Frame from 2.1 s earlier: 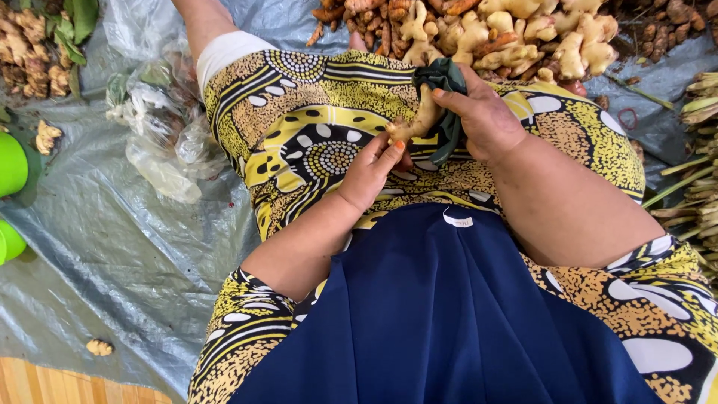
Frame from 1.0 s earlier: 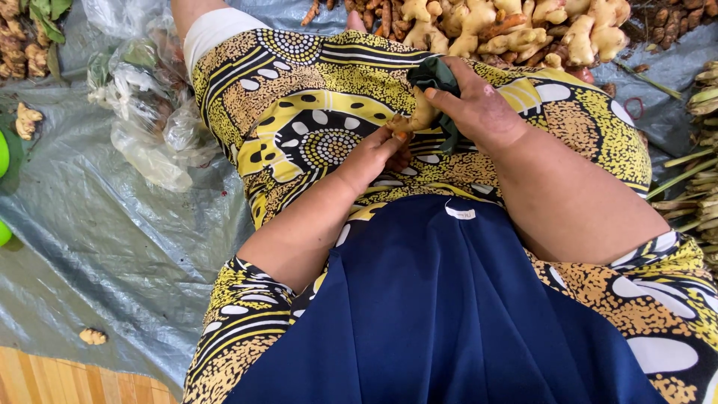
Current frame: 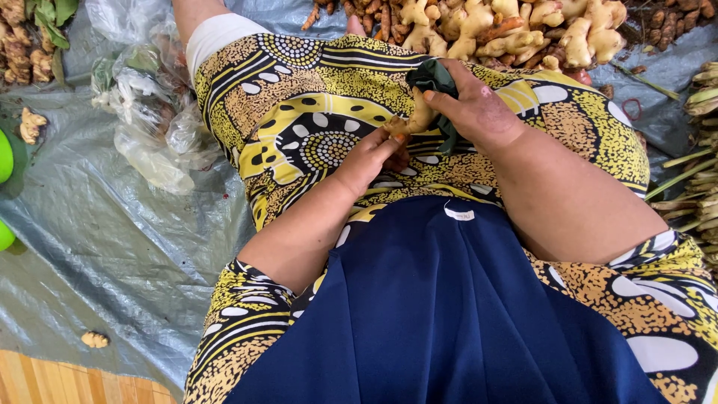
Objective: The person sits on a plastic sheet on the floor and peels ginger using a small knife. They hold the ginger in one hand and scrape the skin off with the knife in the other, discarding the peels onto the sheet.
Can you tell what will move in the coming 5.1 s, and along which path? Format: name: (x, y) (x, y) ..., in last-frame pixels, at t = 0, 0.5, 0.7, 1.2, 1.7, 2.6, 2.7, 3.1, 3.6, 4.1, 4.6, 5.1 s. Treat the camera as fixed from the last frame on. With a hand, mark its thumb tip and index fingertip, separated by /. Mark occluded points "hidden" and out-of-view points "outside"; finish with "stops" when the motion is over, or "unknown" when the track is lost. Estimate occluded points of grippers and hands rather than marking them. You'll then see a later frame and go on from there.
left hand: (401, 137)/(410, 129) (400, 137)/(407, 125) (400, 135)/(408, 135) (396, 131)/(406, 128) (396, 130)/(406, 128) (396, 130)/(405, 127) (397, 129)/(405, 126) (396, 121)/(401, 118) (389, 129)/(391, 142) (398, 138)/(399, 138) (405, 131)/(405, 129) (402, 131)/(402, 128)
right hand: (428, 94)/(427, 70) (427, 96)/(432, 69) (426, 97)/(427, 75) (424, 99)/(427, 75) (425, 101)/(429, 75) (424, 99)/(426, 68) (427, 96)/(429, 66) (429, 82)/(434, 54) (427, 88)/(433, 64) (411, 96)/(412, 65) (411, 87)/(415, 52) (424, 79)/(435, 41)

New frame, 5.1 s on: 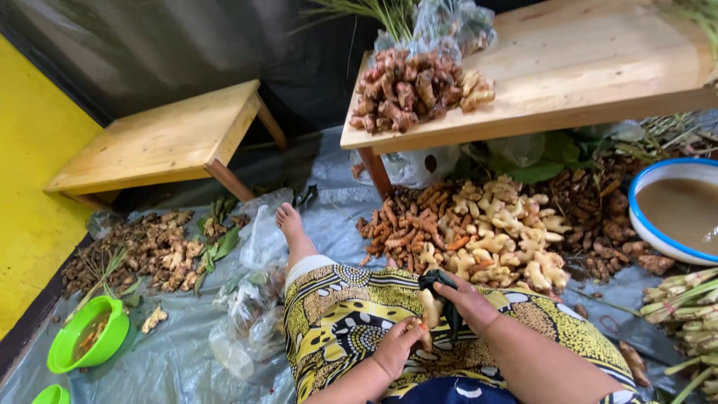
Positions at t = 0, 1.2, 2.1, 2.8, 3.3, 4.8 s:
right hand: (434, 284)/(440, 270) (426, 299)/(428, 282) (431, 296)/(429, 280) (426, 303)/(424, 285) (435, 291)/(433, 277) (432, 293)/(435, 275)

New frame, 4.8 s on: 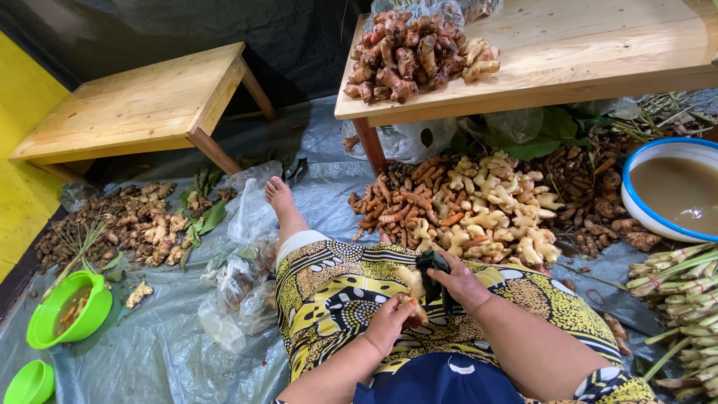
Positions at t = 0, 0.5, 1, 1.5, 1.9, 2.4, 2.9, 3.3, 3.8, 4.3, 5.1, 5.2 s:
dark green cloth: (432, 267) (429, 269) (428, 270) (428, 271) (428, 272) (428, 272) (429, 273) (428, 276) stops
right hand: (428, 271)/(431, 252) (425, 275)/(426, 259) (425, 276)/(423, 261) (425, 277)/(423, 262) (425, 277)/(423, 263) (425, 277)/(423, 262) (422, 277)/(422, 265) (424, 280)/(424, 267) (424, 281)/(422, 269) stops

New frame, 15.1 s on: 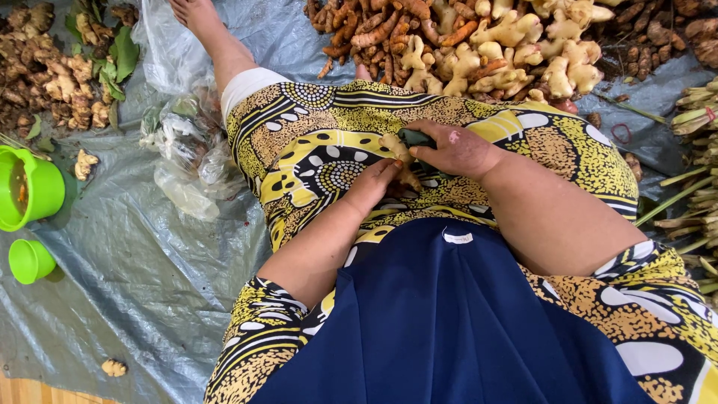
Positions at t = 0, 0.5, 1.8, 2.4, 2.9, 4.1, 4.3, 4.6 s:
dark green cloth: (416, 139) (416, 140) (416, 143) (423, 125) (415, 144) stops
left hand: (400, 157)/(403, 160) (400, 157)/(401, 159) (401, 157)/(403, 161) (392, 157)/(399, 156) (407, 171)/(413, 169) (403, 164)/(408, 159) stops
right hand: (409, 149)/(404, 127) (409, 151)/(404, 129) (407, 153)/(402, 133) (414, 133)/(412, 109) (407, 140)/(396, 128) (413, 133)/(409, 120) stops

